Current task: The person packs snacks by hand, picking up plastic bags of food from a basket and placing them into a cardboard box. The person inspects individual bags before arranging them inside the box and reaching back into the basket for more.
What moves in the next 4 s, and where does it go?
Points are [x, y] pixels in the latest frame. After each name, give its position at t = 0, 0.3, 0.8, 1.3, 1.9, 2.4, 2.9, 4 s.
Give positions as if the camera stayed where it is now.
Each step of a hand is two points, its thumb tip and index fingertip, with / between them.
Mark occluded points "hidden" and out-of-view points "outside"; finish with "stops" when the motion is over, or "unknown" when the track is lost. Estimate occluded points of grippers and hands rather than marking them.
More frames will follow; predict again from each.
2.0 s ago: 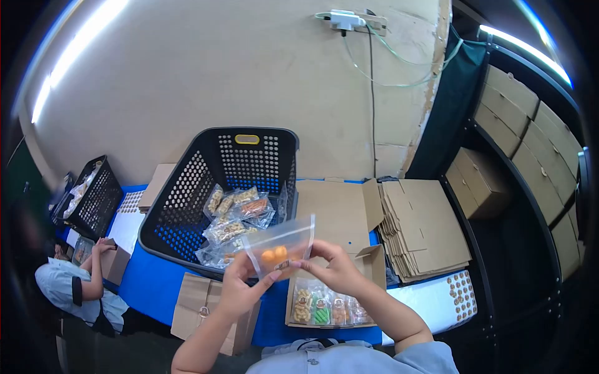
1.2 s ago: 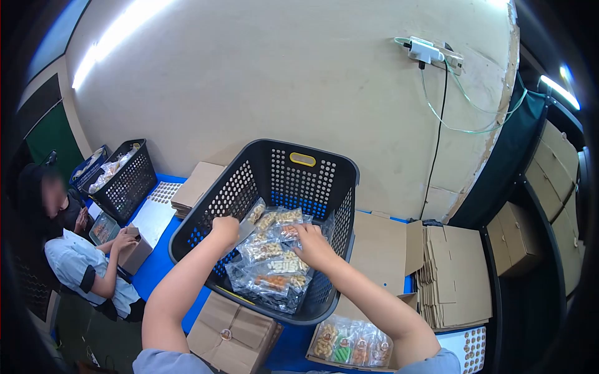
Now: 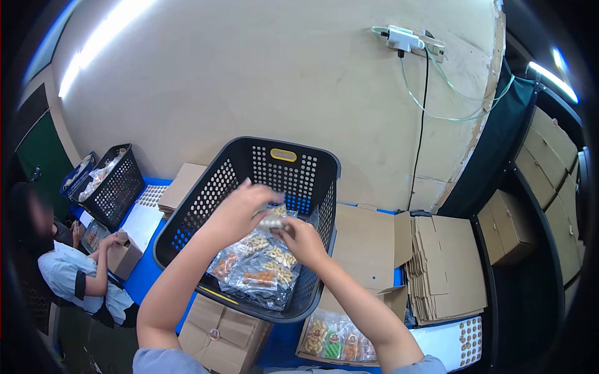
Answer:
clear bag of white candies: [271, 222] [314, 252] [359, 307] [350, 320] [346, 319] [345, 322] [347, 328] [342, 350]
left hand: [263, 213]/[277, 199] [248, 286]/[249, 262] [346, 342]/[348, 320] [342, 338]/[343, 322] [340, 337]/[338, 321] [346, 349]/[336, 323] [346, 351]/[339, 326] [330, 339]/[338, 334]
right hand: [277, 237]/[279, 229] [321, 269]/[319, 260] [358, 335]/[360, 322] [350, 338]/[349, 327] [347, 341]/[350, 326] [346, 341]/[347, 329] [349, 337]/[349, 330] [361, 343]/[347, 337]

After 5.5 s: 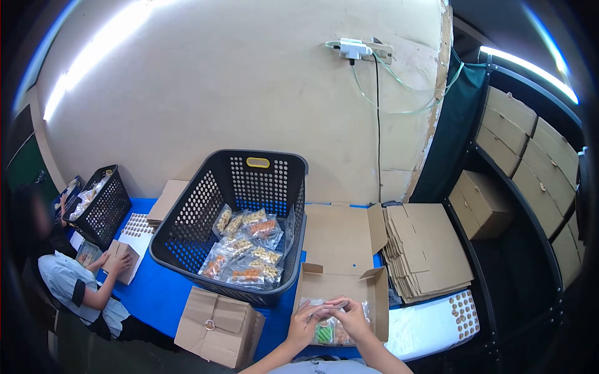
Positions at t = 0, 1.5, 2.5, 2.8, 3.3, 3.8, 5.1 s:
clear bag of orange snacks: [214, 265] [214, 265] [214, 265] [214, 265] [214, 265] hidden [235, 209]
clear bag of white candies: [327, 314] [347, 296] [364, 319] [354, 317] [356, 326] stops
left hand: [323, 312]/[327, 307] [334, 326]/[328, 301] [355, 341]/[352, 333] [350, 339]/[351, 330] [365, 273]/[372, 265] [252, 226]/[248, 221] [234, 207]/[233, 204]
right hand: [328, 311]/[327, 304] [358, 291]/[354, 289] [365, 313]/[371, 307] [357, 318]/[367, 308] [353, 295]/[363, 275] [266, 223]/[264, 203] [267, 243]/[266, 222]

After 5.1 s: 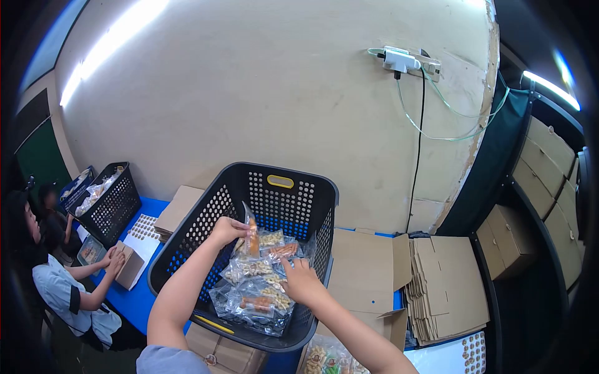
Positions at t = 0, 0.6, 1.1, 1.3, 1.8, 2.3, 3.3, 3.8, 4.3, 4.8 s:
clear bag of orange snacks: [250, 237] [271, 292] stops
clear bag of cashews: [251, 268] [251, 268] [254, 257] [251, 219] [303, 337] [306, 367] [393, 354] [415, 358] outside outside
left hand: [249, 235]/[247, 231] [239, 294]/[241, 287] [235, 264]/[233, 260] [248, 227]/[255, 210] [270, 345]/[284, 343] outside/[311, 369] [401, 369]/[397, 353] outside/[414, 356] outside/[403, 373] [387, 373]/[392, 365]
right hand: [283, 283]/[285, 259] [284, 282]/[286, 257] [282, 281]/[283, 253] [287, 260]/[296, 233] [318, 344]/[315, 317] outside/[319, 372] [410, 366]/[403, 352] [425, 373]/[422, 358] [427, 362]/[424, 358] [419, 370]/[410, 362]

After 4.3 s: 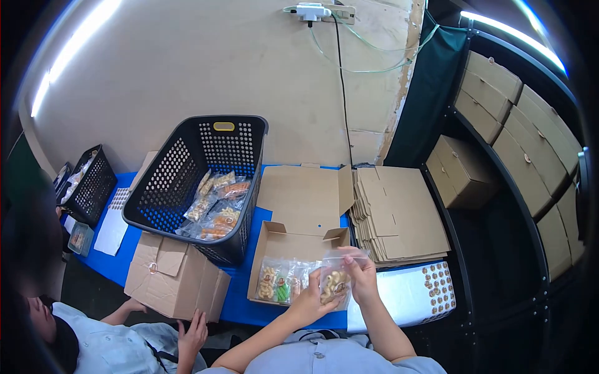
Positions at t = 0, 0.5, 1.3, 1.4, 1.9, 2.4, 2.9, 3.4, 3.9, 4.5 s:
clear bag of cashews: [335, 279] [321, 277] [315, 290] [320, 271] [312, 290] [314, 273] [328, 286] [326, 277] [321, 281] [313, 283]
left hand: [341, 299]/[324, 270] [303, 264]/[308, 257] [306, 270]/[312, 258] [295, 264]/[294, 246] [300, 274]/[309, 271] [310, 277]/[309, 264] [291, 287]/[289, 274] [287, 290]/[283, 274] unknown
right hand: [346, 258]/[343, 255] [336, 265]/[326, 256] [333, 263]/[325, 260] [341, 258]/[333, 252] [319, 267]/[312, 266] [316, 277]/[312, 263] [337, 270]/[349, 252] [323, 281]/[335, 268] [310, 283]/[319, 276] [296, 288]/[298, 272]

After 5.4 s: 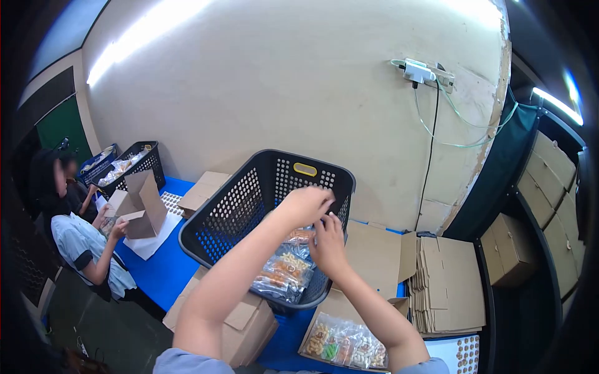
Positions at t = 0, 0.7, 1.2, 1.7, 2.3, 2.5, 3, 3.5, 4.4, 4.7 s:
clear bag of cashews: hidden hidden hidden [274, 208] [274, 208] [273, 209] [301, 192] [382, 263] [388, 365] [392, 360]
left hand: [330, 204]/[327, 201] [260, 227]/[259, 226] [255, 259]/[255, 256] [254, 254]/[254, 246] [255, 255]/[254, 250] [258, 240]/[258, 239] [284, 210]/[287, 202] [326, 281]/[335, 268] [352, 349]/[346, 328] [353, 338]/[350, 323]
right hand: [313, 238]/[317, 217] [309, 246]/[309, 224] [306, 248]/[306, 224] [305, 246]/[307, 223] [306, 245]/[309, 223] [305, 245]/[308, 223] [307, 245]/[311, 222] [374, 265]/[357, 253] [354, 340]/[358, 326] [362, 337]/[359, 323]

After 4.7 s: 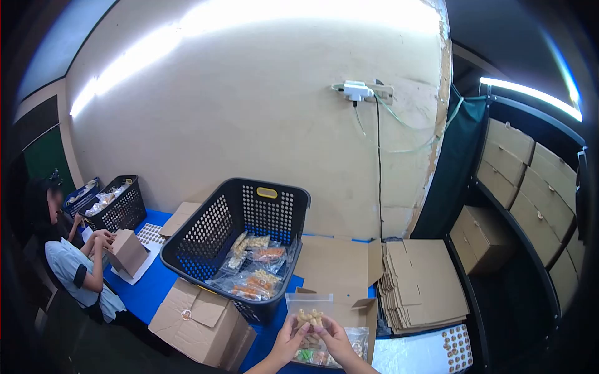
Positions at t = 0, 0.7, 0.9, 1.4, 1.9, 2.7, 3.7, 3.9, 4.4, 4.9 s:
clear bag of cashews: [310, 319] [341, 324] [339, 320] [346, 327] [326, 335] [323, 326] [335, 309] [337, 308] [338, 306] [339, 334]
left hand: [308, 326]/[306, 315] [333, 332]/[327, 319] [329, 329]/[325, 318] [336, 338]/[334, 327] [315, 327]/[319, 324] [315, 324]/[320, 323] [332, 323]/[334, 319] [324, 320]/[328, 321] [332, 329]/[329, 318] [323, 327]/[323, 321]
right hand: [317, 326]/[315, 315] [340, 333]/[339, 323] [336, 332]/[333, 322] [351, 318]/[347, 313] [337, 329]/[329, 328] [336, 320]/[329, 323] [335, 319]/[336, 308] [343, 310]/[334, 312] [337, 321]/[334, 313] [340, 326]/[335, 326]

